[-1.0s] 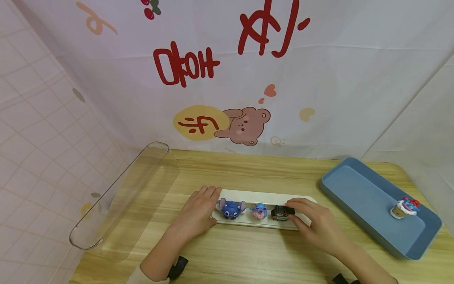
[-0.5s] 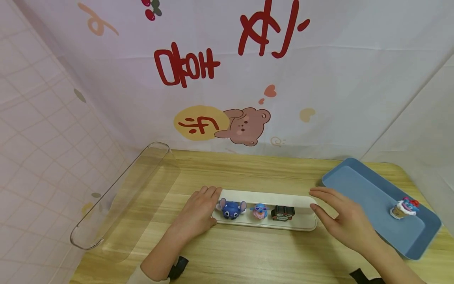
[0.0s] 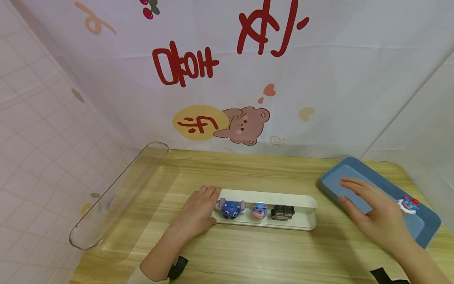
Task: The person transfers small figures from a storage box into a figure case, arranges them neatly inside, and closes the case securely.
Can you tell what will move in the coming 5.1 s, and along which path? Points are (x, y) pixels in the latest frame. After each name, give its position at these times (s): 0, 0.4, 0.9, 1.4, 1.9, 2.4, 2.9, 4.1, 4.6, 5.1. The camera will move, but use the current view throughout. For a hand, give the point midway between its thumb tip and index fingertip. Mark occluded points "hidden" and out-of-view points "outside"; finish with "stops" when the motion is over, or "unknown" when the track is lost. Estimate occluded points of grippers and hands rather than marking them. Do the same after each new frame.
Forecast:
blue and white cupcake figure with red cherries: (408, 205) (408, 205) (408, 205) (408, 205) (408, 205) (406, 207) (407, 207) (408, 203) (403, 198) (392, 193)
right hand: (343, 194) (365, 191) (392, 185) (408, 189) (411, 195) (410, 199) (409, 204) (415, 202) (409, 197) (397, 197)

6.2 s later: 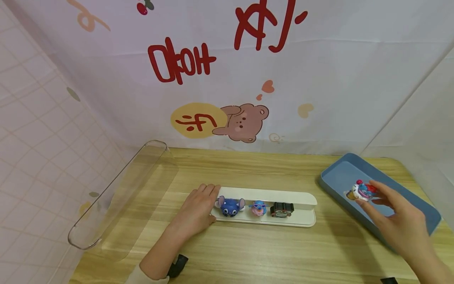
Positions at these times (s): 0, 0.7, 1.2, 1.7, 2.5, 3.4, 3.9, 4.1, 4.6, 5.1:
blue and white cupcake figure with red cherries: (361, 192) (344, 197) (331, 201) (317, 207) (307, 210) stops
right hand: (364, 191) (351, 200) (335, 206) (319, 210) (309, 212) (306, 211) (307, 211) (307, 211) (312, 207) (323, 208)

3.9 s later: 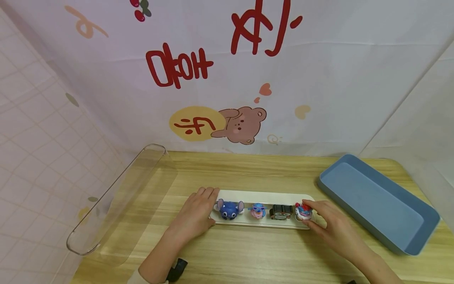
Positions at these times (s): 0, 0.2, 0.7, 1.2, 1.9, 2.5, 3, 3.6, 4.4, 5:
right hand: (305, 213) (305, 213) (311, 209) (321, 209) (319, 214) (313, 223) stops

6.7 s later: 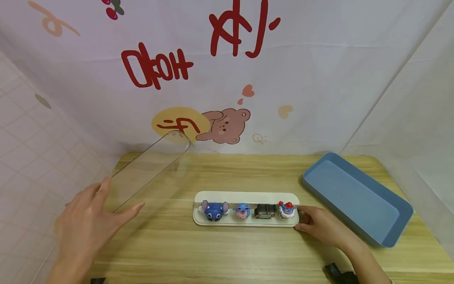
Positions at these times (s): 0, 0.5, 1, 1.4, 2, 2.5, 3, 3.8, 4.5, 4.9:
clear plastic case cover: (136, 183) (163, 175) (184, 175) (199, 172) (228, 173) (246, 181) (256, 187) (253, 191) (251, 193) (251, 194)
left hand: (124, 191) (141, 183) (160, 179) (172, 175) (198, 176) (219, 181) (231, 184) (235, 189) (237, 191) (237, 192)
right hand: (296, 220) (296, 220) (295, 220) (295, 221) (295, 221) (296, 222) (298, 227) stops

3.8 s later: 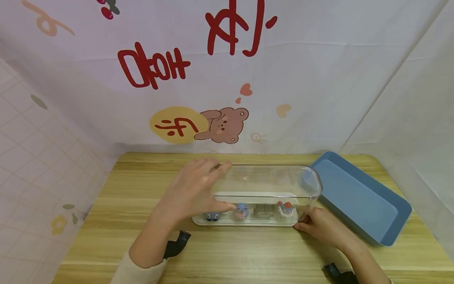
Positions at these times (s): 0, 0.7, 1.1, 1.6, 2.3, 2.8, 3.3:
clear plastic case cover: (251, 191) (249, 193) (249, 194) (249, 196) (249, 199) stops
left hand: (233, 189) (235, 190) (235, 192) (237, 194) (238, 197) stops

